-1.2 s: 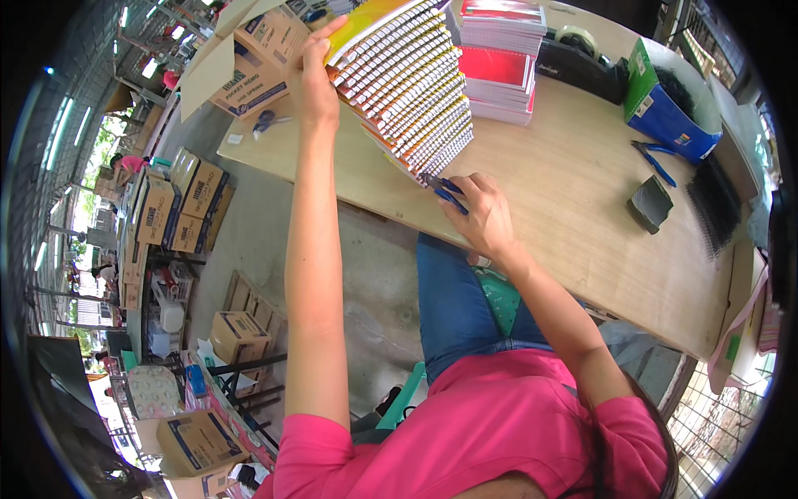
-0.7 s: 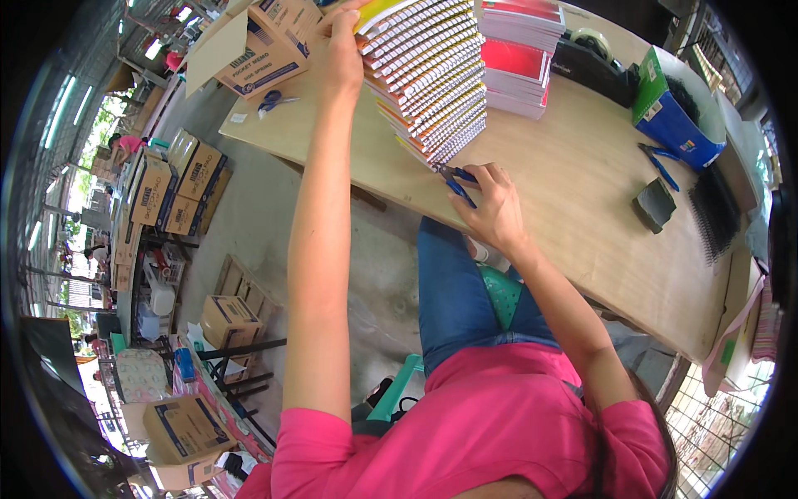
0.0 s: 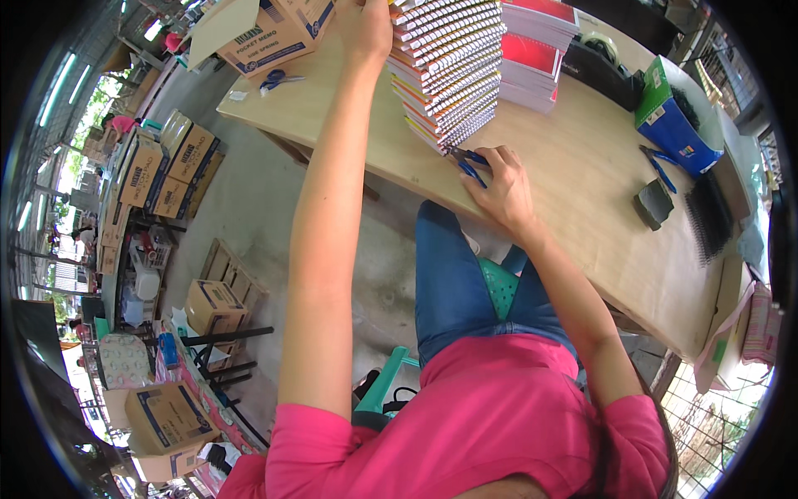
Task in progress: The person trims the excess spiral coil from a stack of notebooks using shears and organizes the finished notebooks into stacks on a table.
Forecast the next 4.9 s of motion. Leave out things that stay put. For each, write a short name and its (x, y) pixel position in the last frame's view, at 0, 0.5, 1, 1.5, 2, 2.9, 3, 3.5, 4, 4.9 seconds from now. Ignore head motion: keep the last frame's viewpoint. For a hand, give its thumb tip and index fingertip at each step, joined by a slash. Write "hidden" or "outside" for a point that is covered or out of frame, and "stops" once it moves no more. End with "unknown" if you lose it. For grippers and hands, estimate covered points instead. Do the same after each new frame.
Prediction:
stack of yellow spiral notebooks: (446, 65) (448, 67) (446, 76) (448, 77) (445, 78) (444, 48) (433, 47) (458, 51) (465, 59) (479, 81)
blue-handled shears: (468, 162) (468, 167) (483, 164) (468, 170) (470, 161) (531, 166) (539, 169) (555, 179) stops
left hand: outside outside outside outside outside outside outside (425, 67)/(448, 79) (429, 51)/(455, 62) (441, 55)/(478, 82)
right hand: (470, 172)/(479, 154) (470, 180)/(481, 158) (468, 157)/(480, 164) (471, 183)/(480, 160) (470, 172)/(479, 155) (530, 180)/(537, 161) (547, 184)/(549, 156) (528, 99)/(519, 117) (527, 84)/(498, 99) (529, 153)/(507, 151)

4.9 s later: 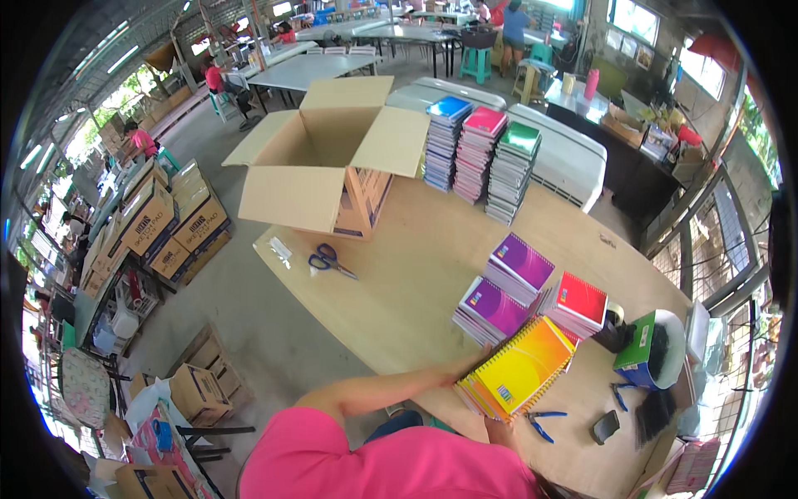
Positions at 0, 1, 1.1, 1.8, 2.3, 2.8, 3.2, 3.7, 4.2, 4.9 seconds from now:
stack of yellow spiral notebooks: (515, 371) (425, 355) (417, 332) (449, 222) (494, 217) (496, 222) (486, 220) (525, 229) (561, 213) (551, 191)
left hand: (495, 347)/(511, 355) (402, 336)/(424, 340) (397, 321)/(418, 326) (433, 218)/(445, 227) (464, 204)/(473, 211) (441, 238)/(448, 250) (444, 222)/(458, 237) (480, 229)/(490, 246) (525, 230)/(532, 241) (530, 213)/(530, 222)
right hand: (530, 403)/(514, 392) (453, 333)/(427, 324) (446, 326)/(420, 317) (477, 247)/(462, 242) (512, 247)/(501, 253) (566, 219)/(546, 236) (497, 233)/(485, 248) (532, 239)/(514, 252) (567, 224)/(553, 236) (565, 222)/(554, 236)

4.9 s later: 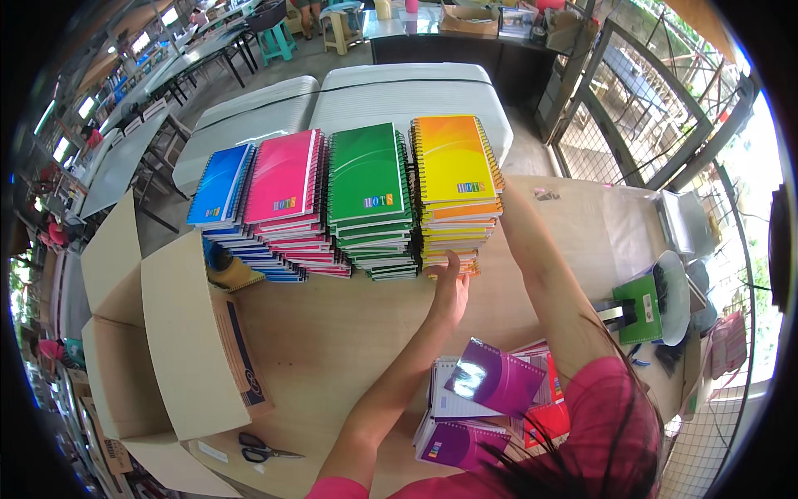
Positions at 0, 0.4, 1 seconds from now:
left hand: (446, 250)/(446, 243) (462, 276)/(442, 261) (458, 304)/(430, 262)
right hand: (488, 205)/(478, 223) (481, 202)/(474, 222) (473, 233)/(463, 251)

